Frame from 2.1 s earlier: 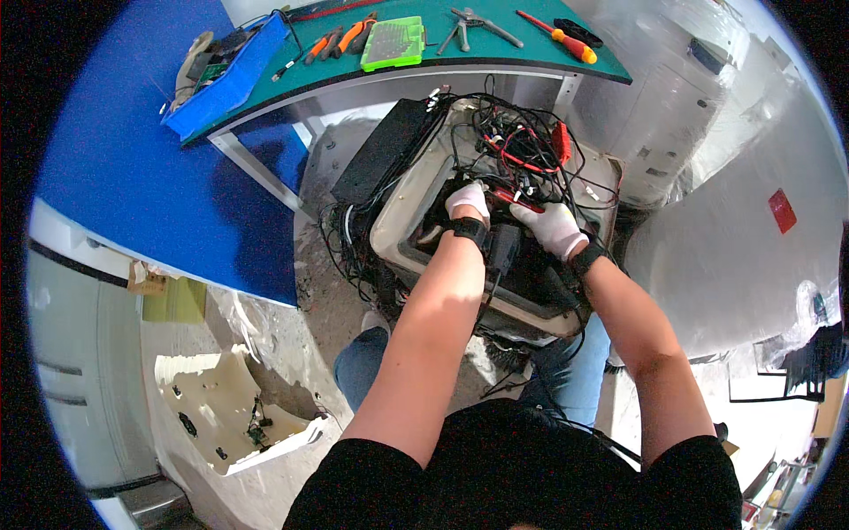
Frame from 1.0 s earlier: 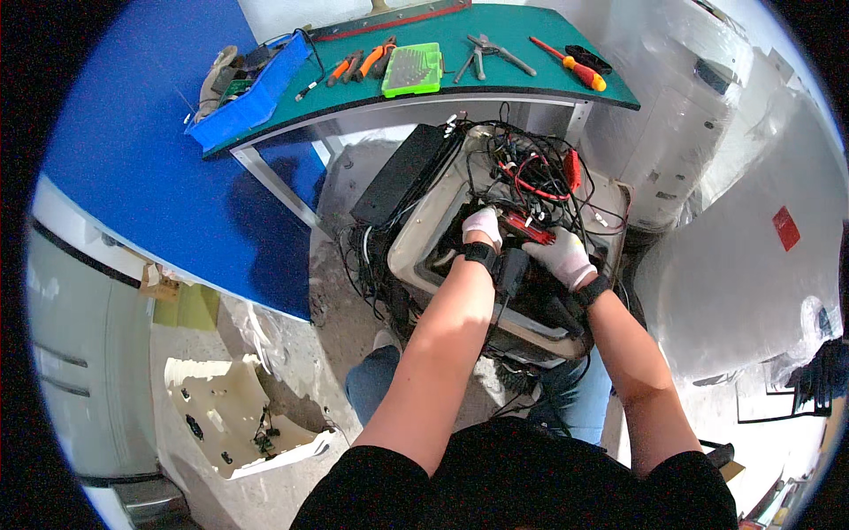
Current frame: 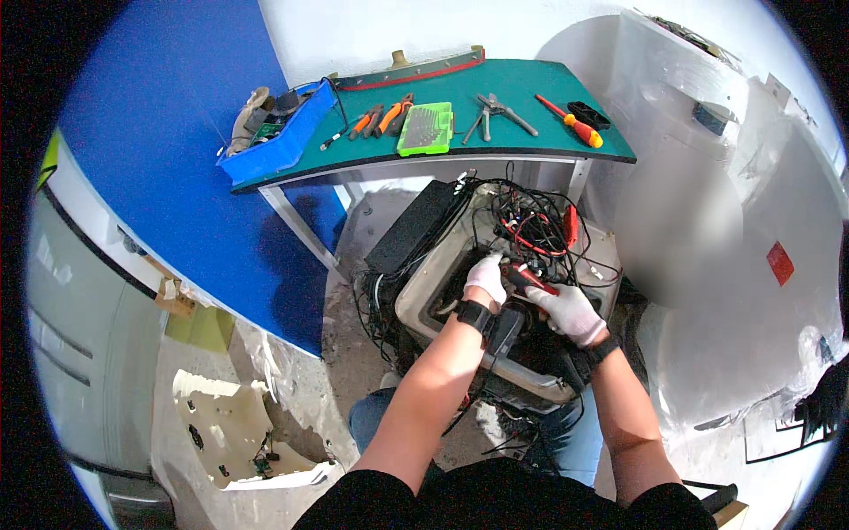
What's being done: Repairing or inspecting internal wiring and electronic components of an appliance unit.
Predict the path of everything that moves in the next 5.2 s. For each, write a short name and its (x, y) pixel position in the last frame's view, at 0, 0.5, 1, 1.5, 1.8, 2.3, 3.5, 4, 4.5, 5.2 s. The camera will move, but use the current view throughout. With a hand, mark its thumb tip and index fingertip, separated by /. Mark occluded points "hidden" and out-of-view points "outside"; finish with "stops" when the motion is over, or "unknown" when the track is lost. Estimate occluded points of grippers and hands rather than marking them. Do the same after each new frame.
red and black folding hex key set: (531, 280) (513, 277) (416, 286) (399, 305) (388, 302) (402, 316) (416, 306) (421, 303) (427, 301) (409, 307)
left hand: (508, 293)/(503, 265) (513, 277)/(505, 247) (408, 269)/(411, 251) (390, 289)/(396, 268) (382, 285)/(383, 262) (384, 296)/(409, 272) (400, 278)/(419, 273) (406, 274)/(425, 267) (412, 272)/(433, 264) (393, 280)/(413, 272)
right hand: (530, 293)/(536, 304) (509, 318)/(533, 277) (482, 154)/(486, 145) (480, 134)/(484, 133) (470, 176)/(462, 189) (488, 302)/(470, 304) (498, 288)/(497, 282) (503, 276)/(501, 270) (506, 278)/(501, 277) (484, 287)/(481, 290)

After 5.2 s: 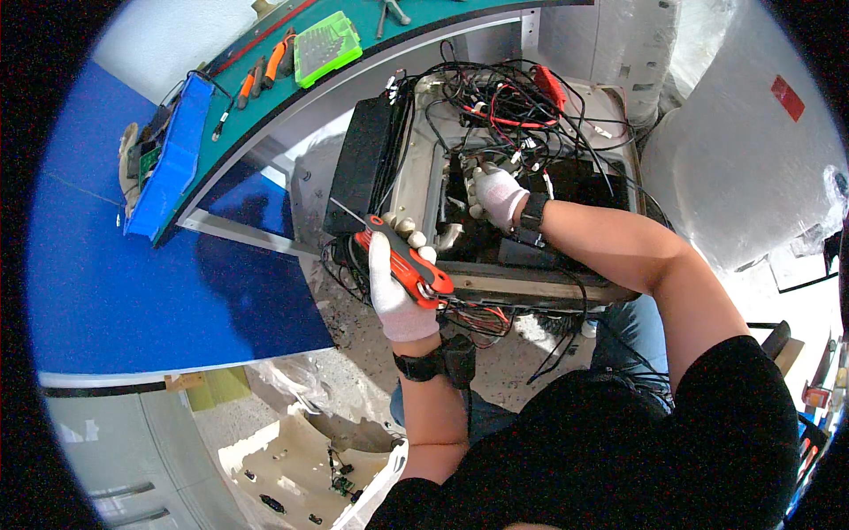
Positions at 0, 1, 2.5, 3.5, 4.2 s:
small thin hex key: hidden (454, 204) (469, 194) hidden hidden
right hand: (472, 194)/(469, 198) (463, 203)/(463, 205) (477, 173)/(480, 180) (472, 162)/(468, 178) (473, 172)/(470, 171)

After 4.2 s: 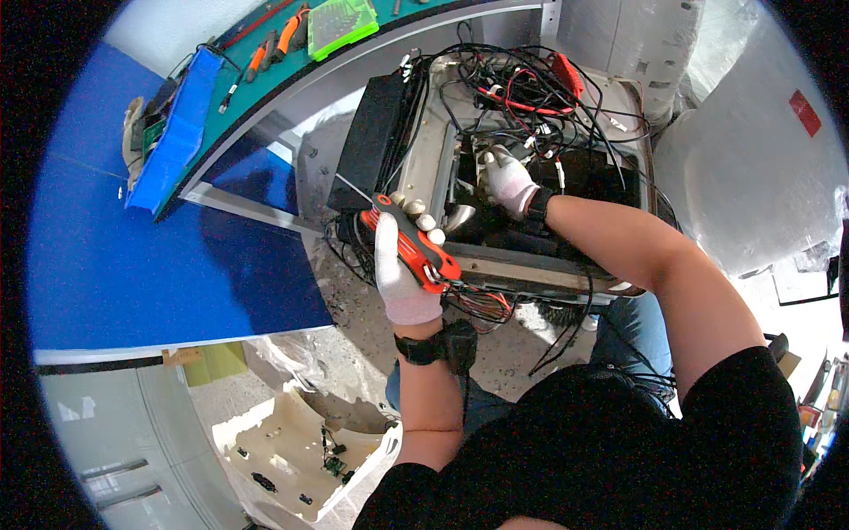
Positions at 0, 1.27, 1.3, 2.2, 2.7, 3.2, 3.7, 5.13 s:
right hand: (475, 160)/(472, 159) (468, 164)/(476, 169) (469, 166)/(475, 167) (476, 161)/(478, 155) (471, 160)/(468, 168) (480, 174)/(478, 163) (489, 181)/(492, 172) (471, 165)/(472, 171)

